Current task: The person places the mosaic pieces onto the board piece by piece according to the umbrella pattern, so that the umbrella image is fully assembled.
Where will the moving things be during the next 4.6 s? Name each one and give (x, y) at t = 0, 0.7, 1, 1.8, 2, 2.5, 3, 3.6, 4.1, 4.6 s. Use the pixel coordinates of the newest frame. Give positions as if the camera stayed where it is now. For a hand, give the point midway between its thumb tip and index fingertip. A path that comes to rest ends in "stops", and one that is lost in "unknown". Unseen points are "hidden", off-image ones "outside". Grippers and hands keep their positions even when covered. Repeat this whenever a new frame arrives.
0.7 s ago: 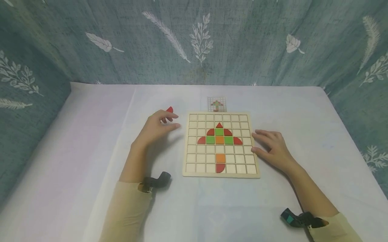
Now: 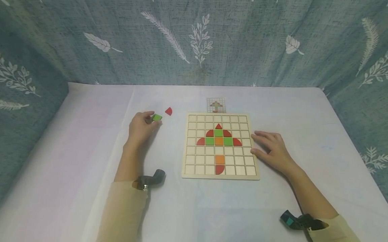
green square mosaic tile: (157, 118) (165, 125) (171, 126) (200, 138) (212, 144) (218, 150) stops
left hand: (152, 117) (161, 125) (168, 128) (198, 140) (208, 145) (215, 152) (213, 151) (213, 146) (197, 131) (176, 118)

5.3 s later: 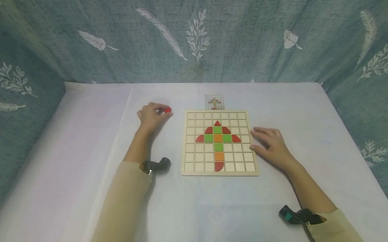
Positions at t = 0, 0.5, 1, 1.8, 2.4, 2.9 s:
red quarter-circle mosaic tile: (168, 110) (171, 114) (170, 117) (179, 130) (195, 144) (205, 160)
left hand: (165, 111) (167, 113) (169, 118) (178, 132) (195, 148) (203, 163)

